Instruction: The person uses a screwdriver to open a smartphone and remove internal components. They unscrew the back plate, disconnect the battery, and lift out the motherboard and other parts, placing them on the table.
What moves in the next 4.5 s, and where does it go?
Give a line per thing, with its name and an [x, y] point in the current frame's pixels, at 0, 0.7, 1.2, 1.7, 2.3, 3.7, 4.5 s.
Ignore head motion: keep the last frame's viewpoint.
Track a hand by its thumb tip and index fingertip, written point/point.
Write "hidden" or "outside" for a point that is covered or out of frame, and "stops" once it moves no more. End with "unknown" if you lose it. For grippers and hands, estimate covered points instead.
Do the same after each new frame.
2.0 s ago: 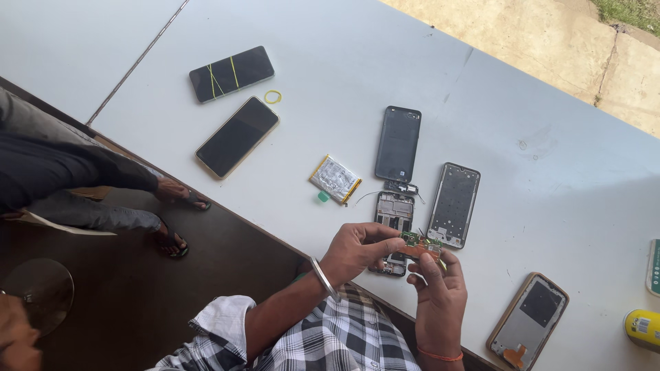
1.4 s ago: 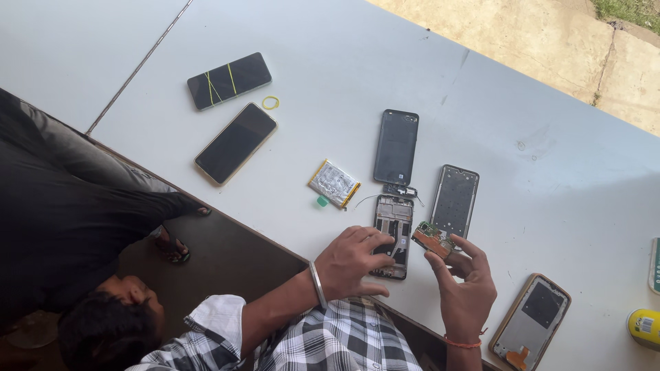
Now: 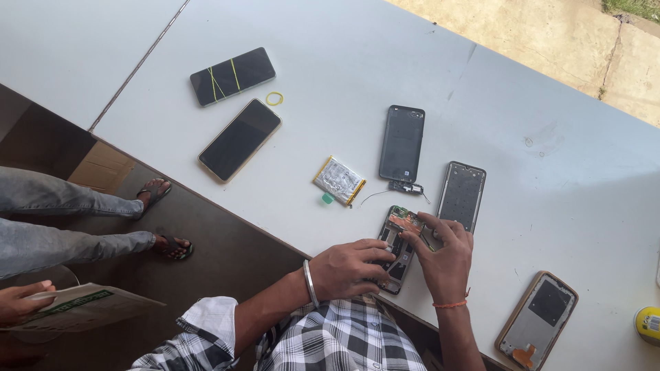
green motherboard with copper foil: [406, 222] [401, 219] [401, 222] [400, 222] [478, 233] [483, 272] [414, 255]
left hand: [375, 295]/[385, 282] [391, 259]/[392, 246] [392, 224]/[389, 205] [392, 237]/[391, 207] [394, 243]/[395, 206] [403, 240]/[402, 213] [389, 234]/[395, 231]
right hand: [403, 236]/[420, 216] [411, 237]/[415, 215] [410, 239]/[420, 214] [409, 238]/[415, 215] [495, 245]/[480, 242] [496, 286]/[512, 281] [435, 268]/[410, 259]

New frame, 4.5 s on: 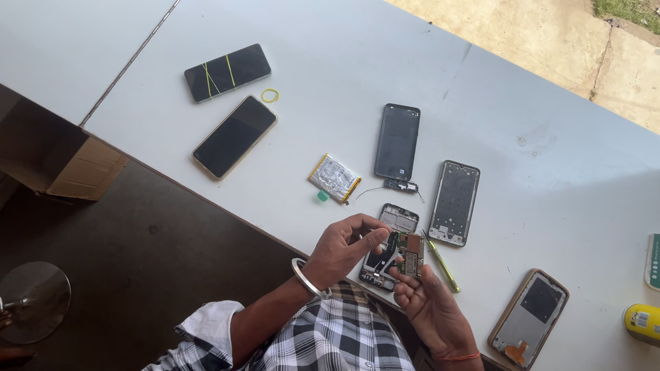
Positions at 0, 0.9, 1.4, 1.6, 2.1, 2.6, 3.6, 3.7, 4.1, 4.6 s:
green motherboard with copper foil: [408, 254] [401, 218] [397, 217] [398, 218] [399, 219] [399, 216] [404, 220] [400, 216] stops
left hand: [384, 232]/[389, 229] [384, 244]/[387, 198] [384, 244]/[386, 199] [384, 244]/[385, 200] [382, 240]/[386, 201] [383, 241]/[386, 198] [384, 241]/[393, 206] [382, 242]/[391, 209] [385, 243]/[389, 209] [383, 233]/[389, 220]
right hand: [430, 266]/[405, 257] [404, 235]/[416, 212] [405, 232]/[414, 209] [406, 235]/[415, 213] [412, 230]/[419, 210] [403, 229]/[410, 208] [405, 235]/[419, 205] [405, 233]/[409, 217] [407, 229]/[410, 219] [412, 234]/[396, 215]

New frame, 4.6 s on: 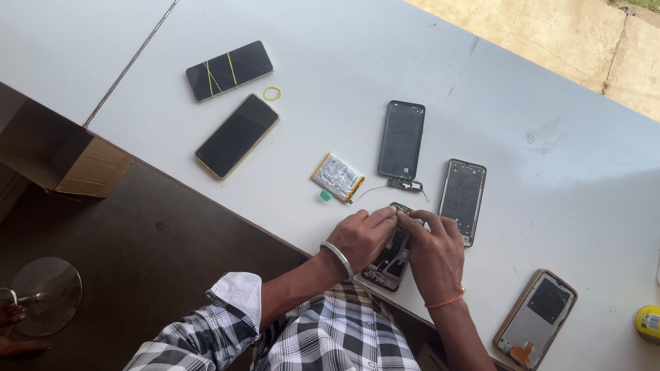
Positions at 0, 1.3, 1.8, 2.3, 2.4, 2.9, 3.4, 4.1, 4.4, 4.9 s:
left hand: [387, 231]/[393, 218] [390, 238]/[396, 220] [390, 242]/[394, 219] [388, 256]/[394, 216] [387, 256]/[395, 217] [378, 252]/[396, 217] [393, 264]/[399, 217] stops
right hand: [416, 232]/[400, 214] [438, 264]/[449, 258] [399, 237]/[405, 231] [403, 240]/[412, 229] [402, 238]/[407, 232] [418, 252]/[423, 249] [409, 234]/[414, 229] [409, 237]/[413, 230] [410, 238]/[414, 230] [406, 242]/[420, 235]

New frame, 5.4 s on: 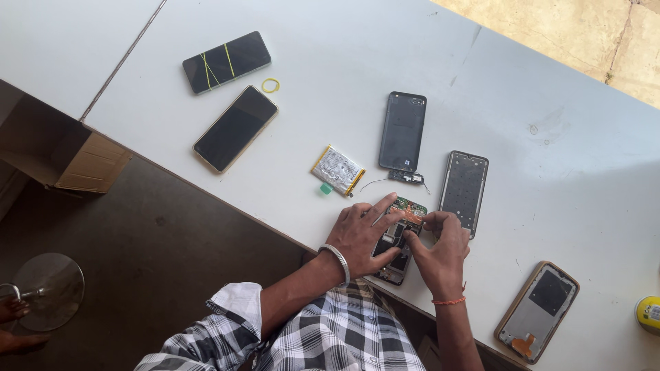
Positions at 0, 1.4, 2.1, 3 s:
green motherboard with copper foil: [409, 211] [393, 204] [405, 209] [415, 215]
open phone chassis with flex cables: [397, 242] [386, 226] [396, 232] [399, 242]
green screwdriver: hidden [449, 247] [441, 230] [439, 237]
left hand: [395, 254]/[400, 213] [397, 249]/[382, 205] [399, 253]/[391, 208] [392, 210]/[398, 193]
right hand: [405, 234]/[426, 220] [434, 240]/[452, 228] [427, 218]/[458, 207] [363, 279]/[433, 240]

